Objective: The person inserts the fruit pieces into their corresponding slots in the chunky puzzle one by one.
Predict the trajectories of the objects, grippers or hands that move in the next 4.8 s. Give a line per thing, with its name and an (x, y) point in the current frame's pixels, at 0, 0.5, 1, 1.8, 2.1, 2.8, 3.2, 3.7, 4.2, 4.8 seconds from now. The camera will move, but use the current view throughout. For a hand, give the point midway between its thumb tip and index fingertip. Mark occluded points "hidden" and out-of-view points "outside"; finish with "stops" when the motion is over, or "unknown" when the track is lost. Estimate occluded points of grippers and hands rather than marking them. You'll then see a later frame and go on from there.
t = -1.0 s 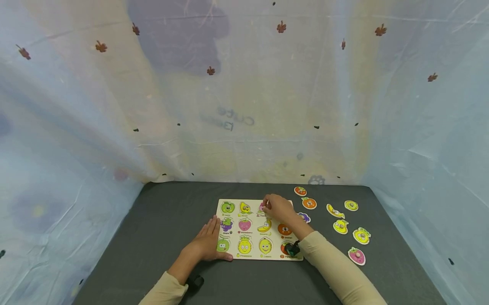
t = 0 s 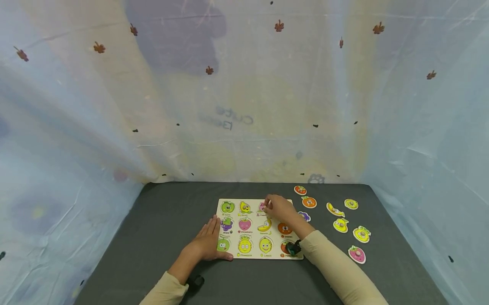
right hand: (261, 210) (265, 212) (271, 212) (287, 215) (297, 218) (320, 220) (331, 221) (339, 224) stops

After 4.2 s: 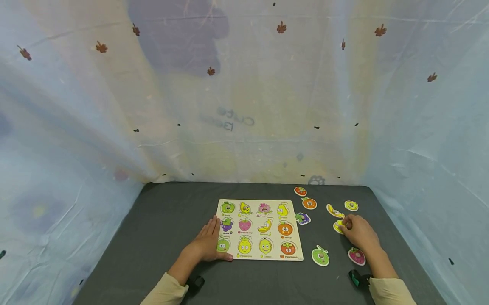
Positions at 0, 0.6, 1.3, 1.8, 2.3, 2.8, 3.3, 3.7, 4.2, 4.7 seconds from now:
yellow pear puzzle piece: (340, 226) (339, 225) (325, 221) (315, 217) (306, 216) (299, 213) (291, 209) (287, 210) (284, 209) (283, 209)
right hand: (340, 228) (339, 228) (324, 223) (313, 220) (304, 218) (297, 215) (291, 213) (286, 212) (283, 210) (281, 210)

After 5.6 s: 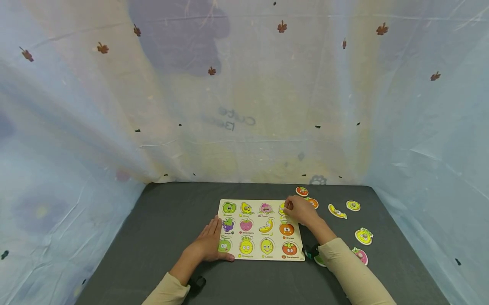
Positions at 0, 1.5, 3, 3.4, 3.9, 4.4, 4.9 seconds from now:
right hand: (282, 210) (291, 209) (301, 219) (300, 219) (302, 219) (304, 217) (298, 217)

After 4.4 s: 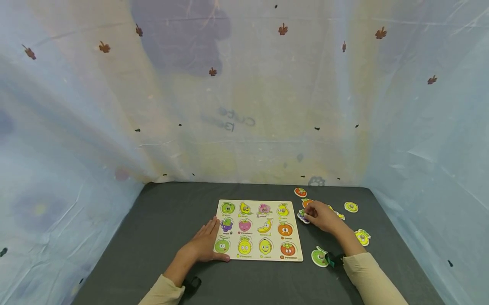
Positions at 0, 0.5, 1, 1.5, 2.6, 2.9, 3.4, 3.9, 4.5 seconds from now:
purple grapes puzzle piece: (304, 216) (299, 217) (289, 218) (277, 218) (255, 221) (246, 222) (238, 225) (231, 226) (227, 226)
right hand: (302, 218) (297, 218) (287, 220) (276, 220) (253, 222) (244, 222) (235, 225) (229, 227) (225, 226)

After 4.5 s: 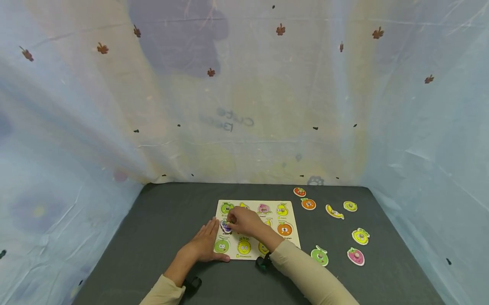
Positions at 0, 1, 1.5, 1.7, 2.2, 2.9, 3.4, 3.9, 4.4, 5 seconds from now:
right hand: (224, 226) (223, 226) (226, 227) (229, 227) (236, 226) (255, 226) (270, 225) (286, 225) (302, 229) (321, 234)

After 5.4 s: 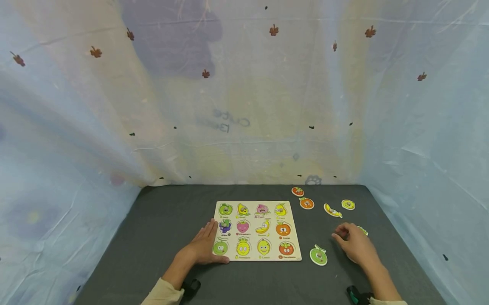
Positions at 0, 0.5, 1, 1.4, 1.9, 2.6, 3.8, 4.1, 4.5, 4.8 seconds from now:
pink strawberry puzzle piece: (354, 254) (354, 254) (354, 254) (353, 255) (354, 254) (338, 237) (308, 226) (299, 224) (286, 224) (279, 223)
right hand: (332, 236) (343, 242) (348, 250) (350, 253) (353, 255) (337, 239) (306, 227) (297, 226) (284, 226) (276, 225)

